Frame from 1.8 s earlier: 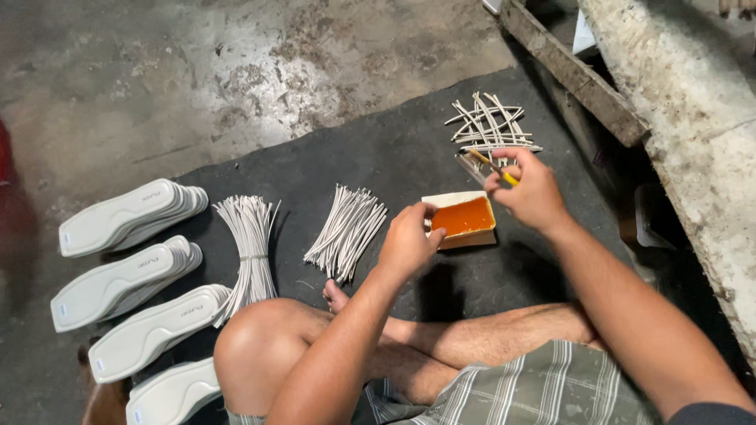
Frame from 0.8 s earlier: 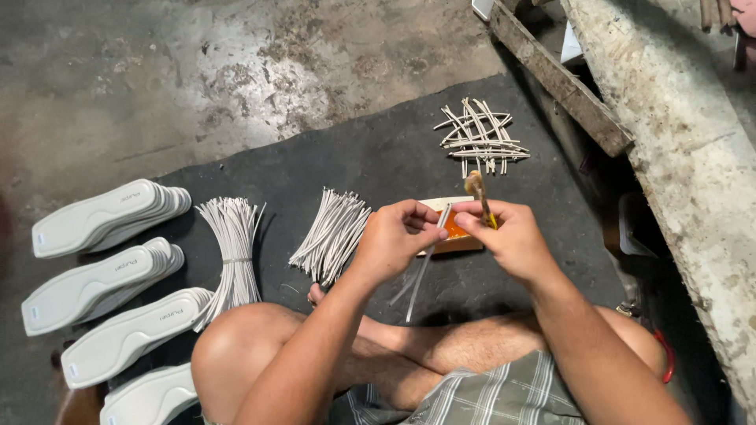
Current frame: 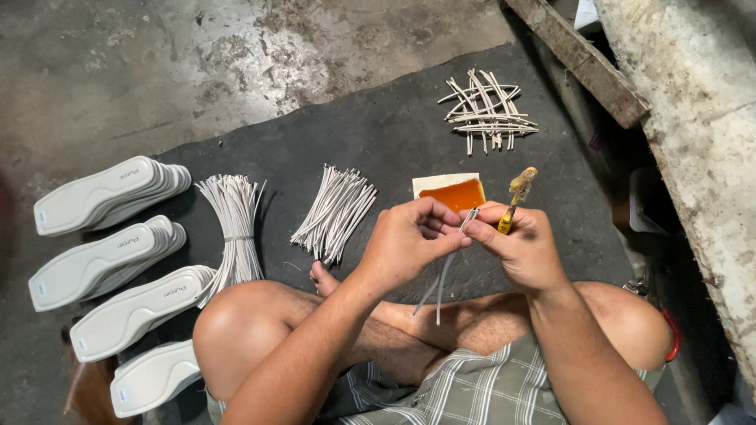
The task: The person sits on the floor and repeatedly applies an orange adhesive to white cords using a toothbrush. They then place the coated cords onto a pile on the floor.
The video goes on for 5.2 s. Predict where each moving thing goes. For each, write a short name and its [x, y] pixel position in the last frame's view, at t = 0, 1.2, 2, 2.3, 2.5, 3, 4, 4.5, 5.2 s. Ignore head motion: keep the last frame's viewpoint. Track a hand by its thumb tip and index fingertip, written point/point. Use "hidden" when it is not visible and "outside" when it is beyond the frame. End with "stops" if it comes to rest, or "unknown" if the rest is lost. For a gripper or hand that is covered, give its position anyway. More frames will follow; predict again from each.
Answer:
yellow toothbrush: [510, 213] [479, 206] [483, 207] [470, 224] [455, 218] [460, 223] [497, 203] [500, 202] [473, 206]
small bunch of white cords: [446, 262] [409, 260] [411, 265] [434, 230] [421, 214] [414, 199] [417, 246] [416, 248] [440, 223]
left hand: [465, 241]/[456, 227] [431, 214]/[427, 207] [438, 221]/[433, 212] [431, 192]/[425, 183] [414, 179]/[407, 173] [394, 164]/[383, 160] [434, 211]/[433, 201] [435, 209]/[436, 200] [431, 195]/[430, 185]
right hand: [470, 227]/[465, 228] [479, 211]/[478, 201] [489, 211]/[486, 201] [444, 232]/[436, 230] [436, 237]/[426, 242] [437, 236]/[433, 239] [494, 204]/[494, 192] [502, 204]/[502, 193] [442, 227]/[447, 196]

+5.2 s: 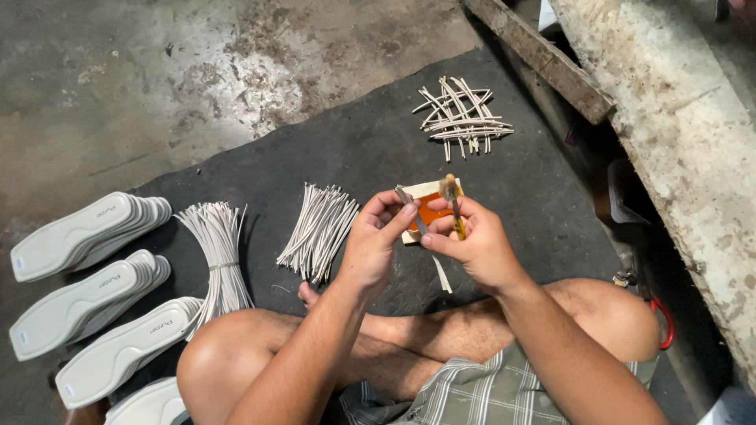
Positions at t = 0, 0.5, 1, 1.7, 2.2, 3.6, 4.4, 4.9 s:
yellow toothbrush: [456, 214] [470, 102] [479, 73] [499, 220] [503, 214] [479, 216] [480, 221] [447, 233]
small bunch of white cords: [424, 234] [459, 110] hidden hidden hidden hidden hidden hidden
small bunch of white cords: hidden hidden hidden [434, 277] [441, 291] [396, 273] [411, 270] [402, 222]
left hand: [412, 208]/[410, 196] [341, 223]/[334, 211] [345, 225]/[339, 217] [447, 258]/[442, 242] [451, 266]/[448, 253] [406, 225]/[409, 221] [415, 226]/[415, 219] [380, 190]/[377, 182]
right hand: [427, 238]/[430, 206] [471, 116]/[470, 71] [462, 87]/[471, 62] [460, 237]/[458, 232] [471, 231]/[464, 224] [475, 225]/[470, 211] [453, 225]/[453, 215] [422, 257]/[420, 261]

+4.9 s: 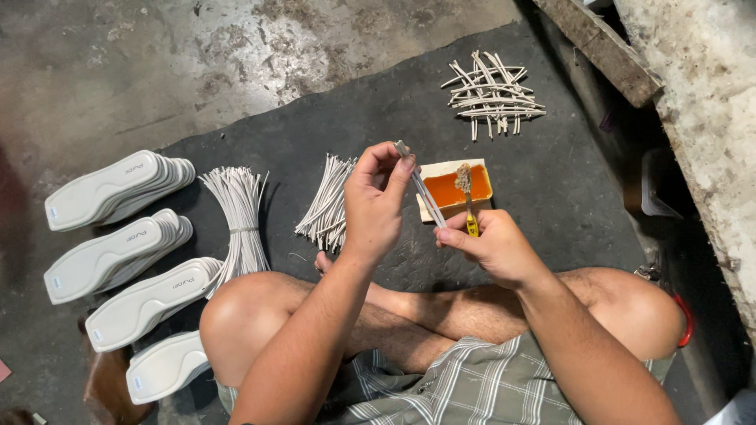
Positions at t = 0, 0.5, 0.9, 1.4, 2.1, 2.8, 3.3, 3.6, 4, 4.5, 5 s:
yellow toothbrush: [470, 211] [493, 197] [504, 191] [488, 193] [495, 206] [508, 87] [514, 65] [516, 173] [498, 202] [532, 208] [545, 202]
small bunch of white cords: [426, 196] [424, 177] [426, 239] [417, 240] [449, 227] [505, 94] [506, 84] hidden hidden hidden hidden
small bunch of white cords: hidden hidden hidden hidden hidden hidden hidden hidden [437, 235] [465, 249] [464, 260]
left hand: [408, 161]/[405, 153] [452, 214]/[455, 201] [448, 215]/[445, 205] [435, 208]/[435, 199] [450, 197]/[449, 189] [379, 198]/[364, 185] [370, 202]/[365, 197] [378, 186]/[377, 182] [450, 211]/[444, 200] [483, 230]/[477, 216] [483, 231]/[480, 218]
right hand: [443, 234]/[441, 238] [464, 211]/[467, 217] [485, 197]/[487, 188] [490, 198]/[491, 186] [464, 214]/[467, 192] [507, 92]/[504, 43] [511, 72]/[511, 28] [496, 167]/[499, 147] [472, 207]/[468, 194] [496, 216]/[489, 204] [507, 216]/[497, 207]

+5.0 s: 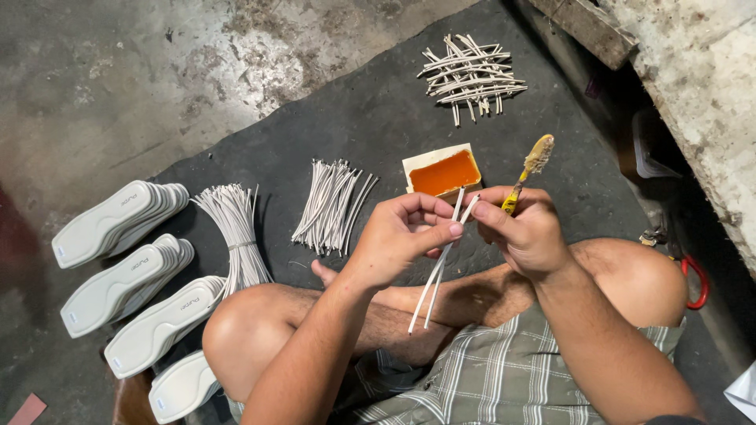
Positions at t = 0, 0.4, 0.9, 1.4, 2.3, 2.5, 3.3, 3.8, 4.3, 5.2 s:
yellow toothbrush: [517, 189] [533, 181] [519, 187] [546, 180] [508, 195] [508, 193] [486, 187] [484, 195] [478, 194] [466, 199]
small bunch of white cords: [442, 259] [453, 252] [448, 254] [463, 229] [434, 239] [448, 247] [395, 233] [394, 234] [403, 245] [405, 185]
left hand: [454, 227]/[452, 214] [456, 230]/[453, 216] [457, 227]/[458, 217] [438, 231]/[442, 226] [425, 200]/[419, 185] [454, 221]/[449, 207] [399, 201]/[398, 193] [403, 200]/[405, 193] [416, 206]/[418, 196] [409, 179]/[400, 173]
right hand: [481, 208]/[470, 199] [496, 200]/[484, 191] [479, 209]/[474, 198] [501, 199]/[499, 192] [473, 210]/[472, 197] [471, 209]/[469, 198] [478, 187]/[475, 178] [483, 201]/[479, 188] [477, 197]/[474, 186] [442, 215]/[437, 221]

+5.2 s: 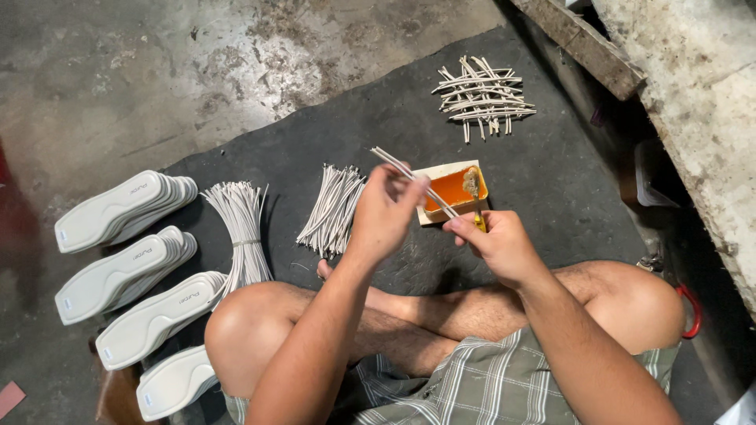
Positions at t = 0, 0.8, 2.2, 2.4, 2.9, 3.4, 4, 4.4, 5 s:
yellow toothbrush: [478, 210] [497, 200] [467, 217] [465, 208] [481, 115] [469, 92] [471, 195] [489, 199] [501, 202]
small bunch of white cords: [425, 191] [436, 256] [430, 222] [429, 212] [464, 126] [452, 99] stops
small bunch of white cords: hidden hidden hidden hidden hidden hidden [372, 204] [430, 264] [437, 266]
left hand: [428, 185]/[419, 179] [454, 226]/[451, 220] [425, 192]/[425, 185] [418, 184]/[419, 178] [370, 196]/[363, 178] [363, 211]/[360, 206] [374, 195]/[371, 186] [443, 242]/[438, 226] [450, 241]/[441, 227]
right hand: [454, 224]/[448, 230] [467, 215]/[464, 209] [441, 230]/[445, 204] [436, 216]/[444, 188] [470, 127]/[493, 100] [467, 100]/[490, 62] [453, 195]/[458, 184] [457, 215]/[449, 209] [467, 225]/[462, 217]

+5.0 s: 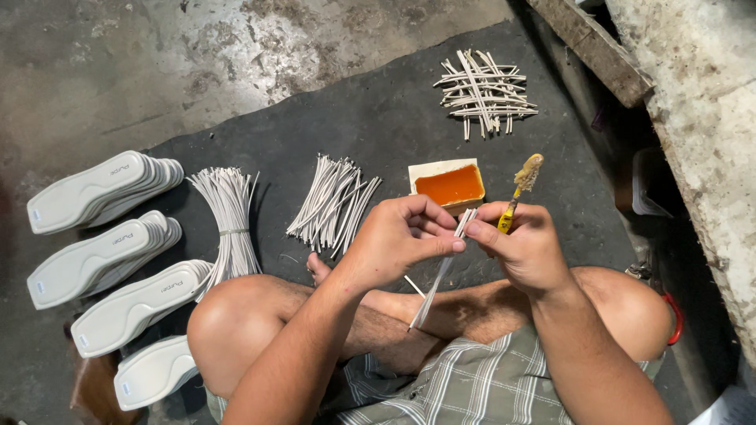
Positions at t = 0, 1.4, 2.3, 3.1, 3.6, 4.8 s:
yellow toothbrush: [512, 205] [498, 203] [503, 197] [477, 219] [477, 211] [504, 193]
small bunch of white cords: [442, 268] [430, 265] [425, 269] [423, 198] [419, 214] [424, 240]
left hand: [458, 244]/[448, 228] [446, 225]/[445, 212] [439, 223]/[439, 214] [392, 160]/[384, 153] [436, 230]/[447, 218] [438, 212]/[440, 201]
right hand: [474, 227]/[470, 219] [494, 209]/[493, 195] [495, 203]/[500, 187] [450, 236]/[439, 239] [457, 231]/[461, 237] [488, 192]/[494, 178]

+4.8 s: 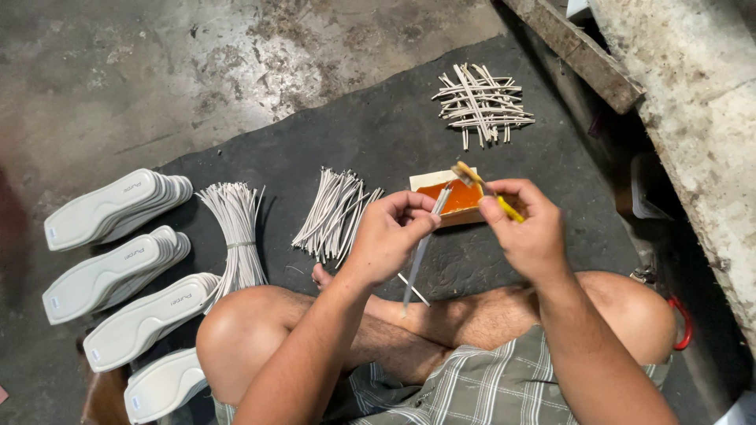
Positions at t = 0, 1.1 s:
yellow toothbrush: [497, 199] [489, 94]
small bunch of white cords: [422, 248] [478, 108]
left hand: [434, 220]/[436, 210] [411, 270]/[411, 270]
right hand: [482, 199]/[487, 185] [485, 101]/[510, 69]

